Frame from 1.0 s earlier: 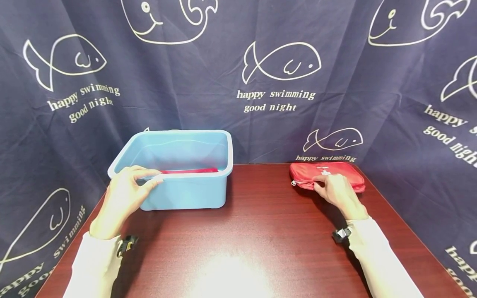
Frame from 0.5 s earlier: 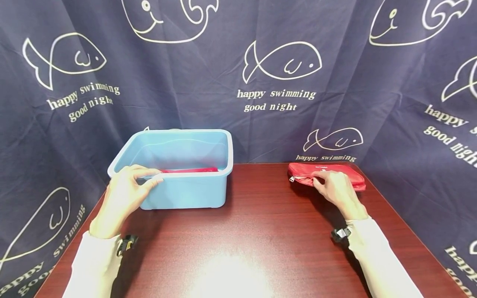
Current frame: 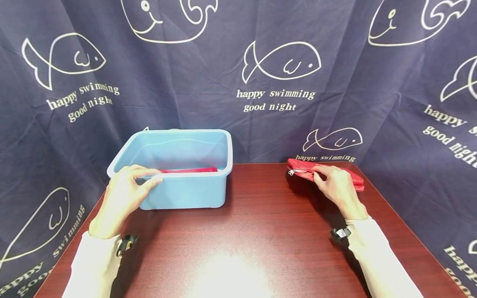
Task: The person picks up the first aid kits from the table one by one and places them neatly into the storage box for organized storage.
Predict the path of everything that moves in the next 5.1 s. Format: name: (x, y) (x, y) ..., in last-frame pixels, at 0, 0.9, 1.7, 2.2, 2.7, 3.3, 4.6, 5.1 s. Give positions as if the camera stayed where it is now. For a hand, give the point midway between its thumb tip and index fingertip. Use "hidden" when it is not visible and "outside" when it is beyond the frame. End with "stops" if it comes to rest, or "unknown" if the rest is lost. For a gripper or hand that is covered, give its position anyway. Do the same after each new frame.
red first aid kit pouch: (326, 175) (317, 167) (312, 169) (310, 168) (307, 166) (304, 163) (276, 140) (262, 133)
right hand: (320, 172) (322, 163) (323, 158) (324, 154) (322, 151) (323, 147) (296, 123) (281, 114)

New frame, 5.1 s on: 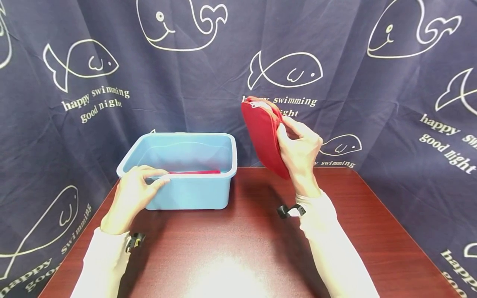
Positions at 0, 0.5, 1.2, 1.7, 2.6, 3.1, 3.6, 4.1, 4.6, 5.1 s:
red first aid kit pouch: (268, 137) (252, 126) (223, 118) (205, 120) (207, 135) (206, 143) (199, 151) (187, 169) stops
right hand: (286, 119) (271, 108) (239, 100) (219, 101) (218, 116) (215, 124) (206, 132) (217, 127) (246, 132) (278, 143)

